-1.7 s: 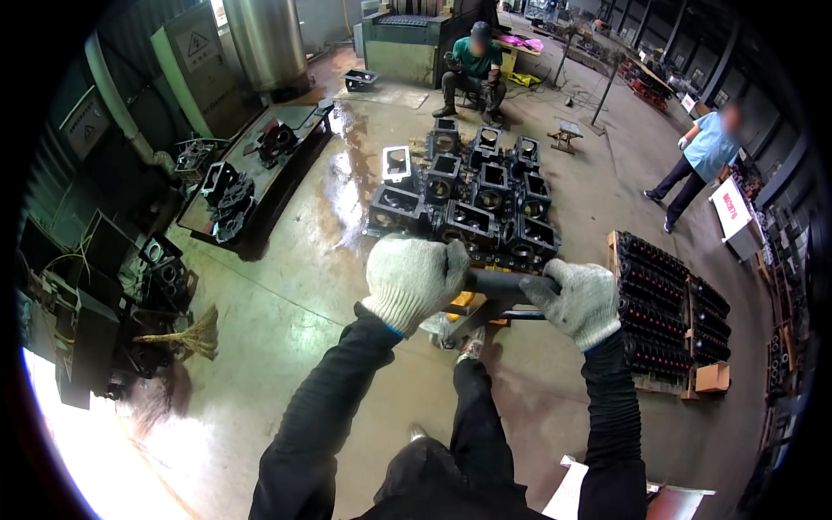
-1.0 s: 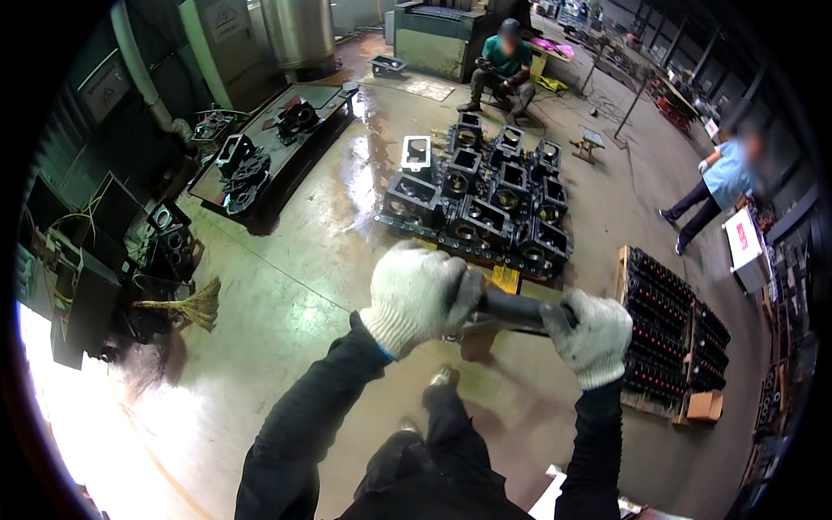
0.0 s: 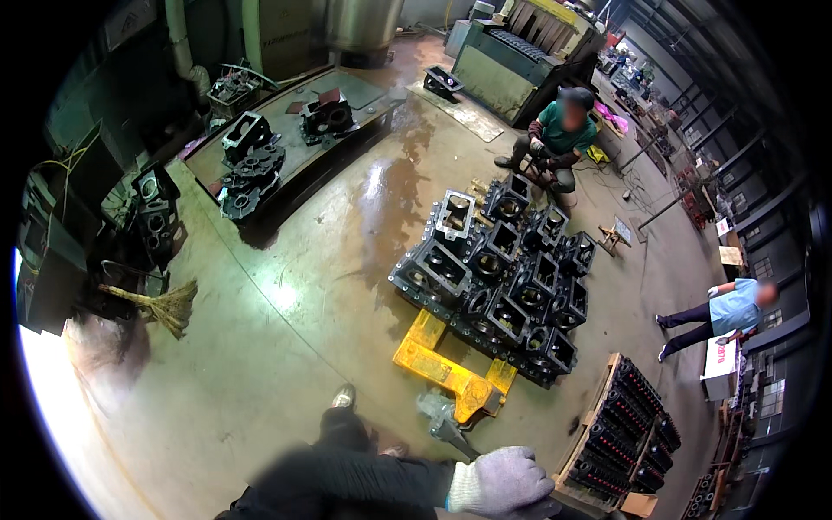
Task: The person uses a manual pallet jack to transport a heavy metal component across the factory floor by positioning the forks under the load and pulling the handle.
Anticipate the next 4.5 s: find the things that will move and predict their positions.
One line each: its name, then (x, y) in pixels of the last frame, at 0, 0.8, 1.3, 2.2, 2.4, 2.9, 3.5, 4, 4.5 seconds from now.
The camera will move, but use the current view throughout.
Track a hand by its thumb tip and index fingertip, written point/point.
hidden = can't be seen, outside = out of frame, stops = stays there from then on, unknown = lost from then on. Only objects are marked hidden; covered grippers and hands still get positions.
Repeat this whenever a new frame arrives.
yellow manual pallet jack: (462, 383) (475, 362) (474, 355) (514, 474) (483, 444) (477, 485) (479, 471) (477, 436) (480, 462)
left hand: (548, 505)/(531, 491) (550, 472)/(536, 459) (571, 468)/(548, 464) outside outside outside outside outside outside
right hand: (618, 516)/(616, 511) outside outside outside outside outside outside outside outside

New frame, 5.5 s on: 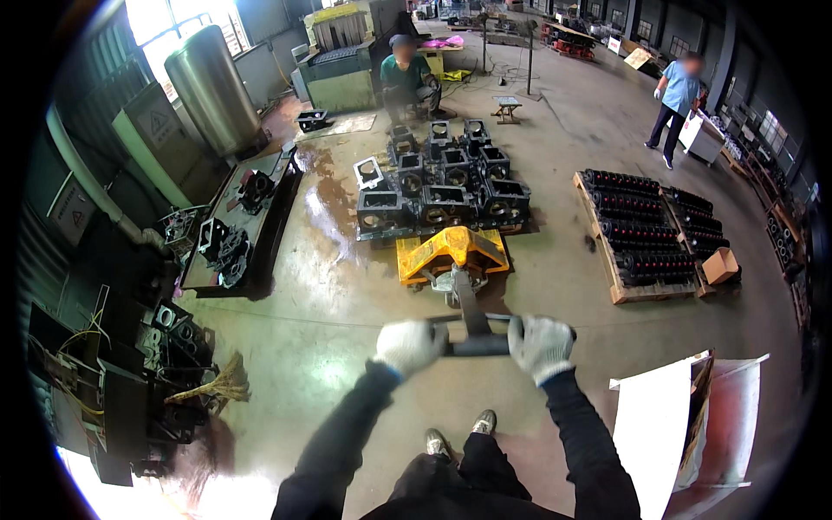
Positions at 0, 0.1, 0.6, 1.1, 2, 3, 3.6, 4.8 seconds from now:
left hand: (446, 336)/(428, 352) (448, 338)/(430, 354) (446, 392)/(434, 400) (452, 445)/(444, 446) (447, 356)/(435, 368) (440, 443)/(432, 445) (422, 391)/(421, 395) (449, 347)/(439, 359)
right hand: (515, 329)/(526, 340) (517, 333)/(527, 343) (507, 386)/(515, 393) (495, 436)/(504, 439) (520, 348)/(528, 355) (495, 434)/(502, 435) (500, 382)/(508, 380) (520, 341)/(529, 352)

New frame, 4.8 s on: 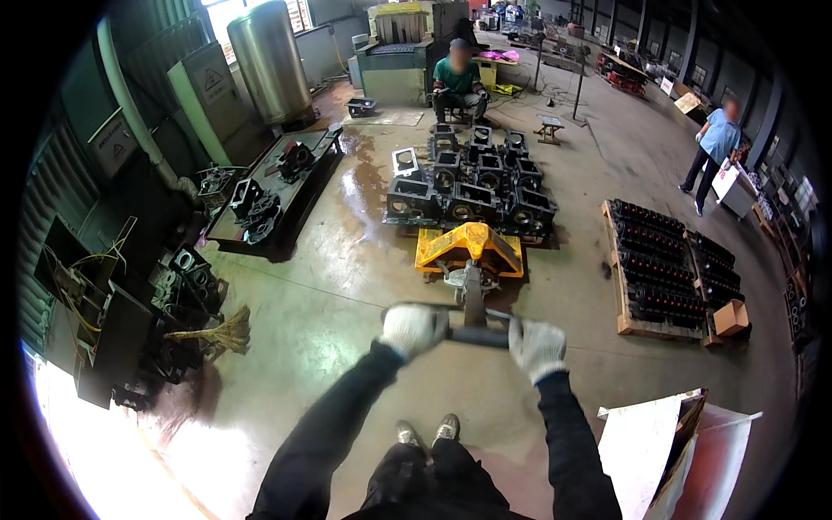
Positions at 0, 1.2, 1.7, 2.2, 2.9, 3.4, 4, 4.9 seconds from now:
yellow manual pallet jack: (473, 247) (431, 308) (373, 370) (285, 442) (213, 479) outside outside (207, 448)
pallet load of black metal housings: (471, 186) (448, 221) (415, 259) (377, 309) (349, 360) (308, 416) (329, 429) (350, 335)
left hand: (440, 324)/(429, 335) (368, 423)/(363, 423) (307, 460)/(301, 457) (226, 427)/(232, 430) (191, 403)/(203, 411) (148, 498)/(166, 495) (162, 517)/(174, 515) (144, 418)/(146, 408)
right hand: (510, 332)/(517, 346) (425, 445)/(433, 455) (360, 496)/(370, 505) (283, 517)/outside outside outside outside (212, 419)/(209, 410)

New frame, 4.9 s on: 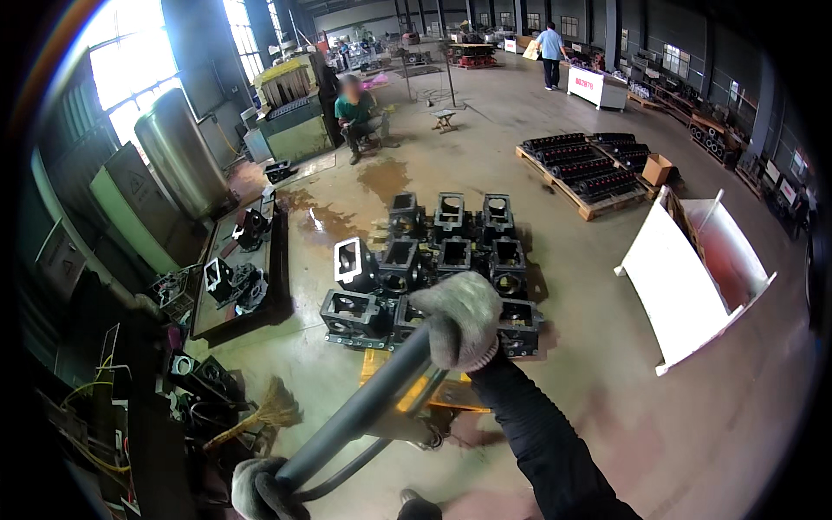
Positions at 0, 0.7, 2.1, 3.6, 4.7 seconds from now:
yellow manual pallet jack: (426, 390) (323, 276) (374, 175) (475, 152) (492, 125)
pallet load of black metal housings: (435, 273) (347, 200) (385, 130) (434, 120) (466, 96)
left hand: (277, 473)/(271, 459) (235, 275)/(244, 278) (383, 151)/(388, 146) (481, 99)/(481, 104) (471, 97)/(472, 102)
right hand: (429, 315)/(422, 303) (370, 277)/(374, 262) (456, 168)/(464, 166) (570, 111)/(573, 115) (547, 94)/(547, 98)

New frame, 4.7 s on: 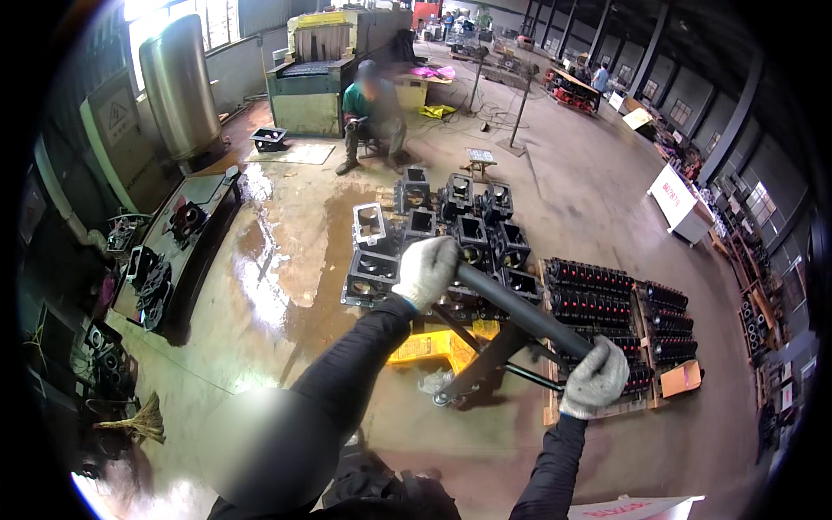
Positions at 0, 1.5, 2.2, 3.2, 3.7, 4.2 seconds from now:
yellow manual pallet jack: (442, 348) (472, 324) (455, 363) (499, 395) (487, 354) (437, 352)
pallet load of black metal housings: (442, 240) (466, 231) (454, 270) (440, 248) stops
left hand: (456, 246)/(455, 250) (458, 317)/(464, 327) (418, 442)/(419, 450) (359, 486)/(370, 484) (350, 302)/(367, 302) (309, 406)/(310, 404)
right hand: (606, 343)/(602, 340) (632, 359)/(622, 357) (571, 469)/(571, 479) (517, 517)/(525, 515) (585, 463)/(591, 454) (619, 374)/(618, 365)

